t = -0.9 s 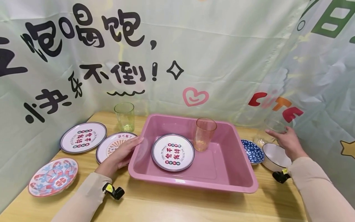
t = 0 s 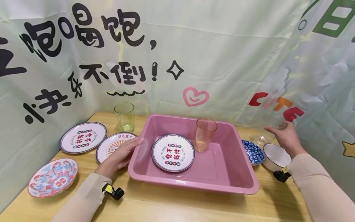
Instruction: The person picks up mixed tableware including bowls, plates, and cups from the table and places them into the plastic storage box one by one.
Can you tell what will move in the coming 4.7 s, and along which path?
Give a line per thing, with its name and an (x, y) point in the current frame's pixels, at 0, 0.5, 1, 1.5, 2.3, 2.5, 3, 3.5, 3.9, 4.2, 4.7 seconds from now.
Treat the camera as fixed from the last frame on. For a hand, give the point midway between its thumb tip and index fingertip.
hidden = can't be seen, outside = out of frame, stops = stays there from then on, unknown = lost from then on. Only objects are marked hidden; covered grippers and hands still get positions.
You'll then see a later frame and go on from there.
clear plastic cup: (268, 129) (269, 126) (270, 123) (267, 121) (254, 114) (251, 112) (240, 109) (226, 104) (217, 104) (214, 105) (210, 111)
left hand: (147, 138) (147, 138) (147, 137) (146, 134) (157, 112) (167, 108) (190, 98) (203, 95) (214, 91) (213, 90) (211, 95)
right hand: (281, 124) (281, 118) (278, 116) (277, 113) (266, 103) (262, 101) (251, 95) (238, 92) (228, 92) (225, 94) (221, 99)

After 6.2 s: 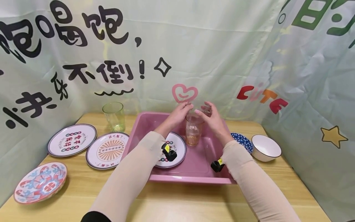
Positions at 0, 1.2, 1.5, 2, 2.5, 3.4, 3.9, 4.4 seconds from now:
left hand: (196, 105) (197, 107) (197, 108) (193, 106) (187, 106) (160, 101) (139, 98) (120, 102)
right hand: (204, 106) (203, 107) (204, 107) (211, 107) (217, 110) (233, 125) (236, 133) (234, 135)

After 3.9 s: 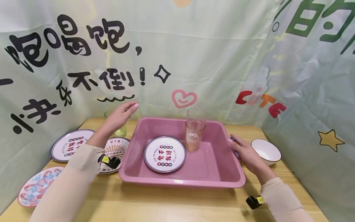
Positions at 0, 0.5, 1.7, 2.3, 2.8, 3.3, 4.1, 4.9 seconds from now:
green translucent cup: (117, 126) (117, 126) (117, 126) (117, 126) (118, 122) (118, 121) (117, 115) (119, 105)
left hand: (139, 103) (121, 107) (108, 117) (113, 117) (117, 120) (117, 120) (115, 112) (119, 102)

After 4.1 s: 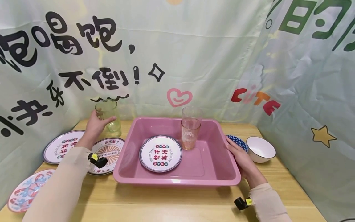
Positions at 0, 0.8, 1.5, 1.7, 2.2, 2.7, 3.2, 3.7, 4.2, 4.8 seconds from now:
green translucent cup: (109, 116) (112, 105) (120, 100) (122, 99) (135, 99) (145, 98) (155, 97) (166, 94) (176, 91) (189, 90)
left hand: (109, 112) (112, 102) (122, 95) (125, 94) (137, 95) (147, 93) (157, 91) (168, 88) (179, 84) (192, 83)

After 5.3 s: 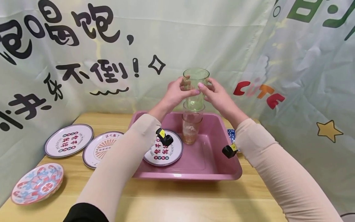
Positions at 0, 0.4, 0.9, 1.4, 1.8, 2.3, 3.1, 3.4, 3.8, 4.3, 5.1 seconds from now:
green translucent cup: (195, 90) (196, 96) (195, 103) (194, 107) stops
left hand: (198, 83) (198, 89) (199, 97) (197, 103) (196, 104) (193, 101) (172, 98) (159, 98) (141, 100) (118, 107) (94, 122)
right hand: (205, 80) (204, 88) (203, 91) (202, 97) (202, 97) (203, 97) (217, 100) (223, 104) (228, 111) (232, 121) (231, 134)

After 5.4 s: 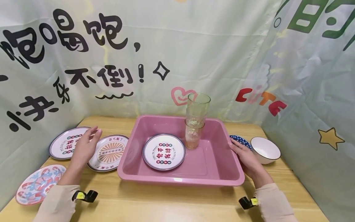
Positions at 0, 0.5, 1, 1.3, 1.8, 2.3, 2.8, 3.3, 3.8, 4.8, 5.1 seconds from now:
white plate with orange sunburst: (110, 152) (110, 152) (110, 152) (110, 152) (110, 152) (112, 152) (112, 151) (111, 150) (108, 146) (100, 132) (98, 127)
left hand: (99, 128) (94, 134) (92, 140) (93, 142) (96, 151) (96, 154) (95, 152) (96, 148) (94, 143) (84, 131) (81, 126)

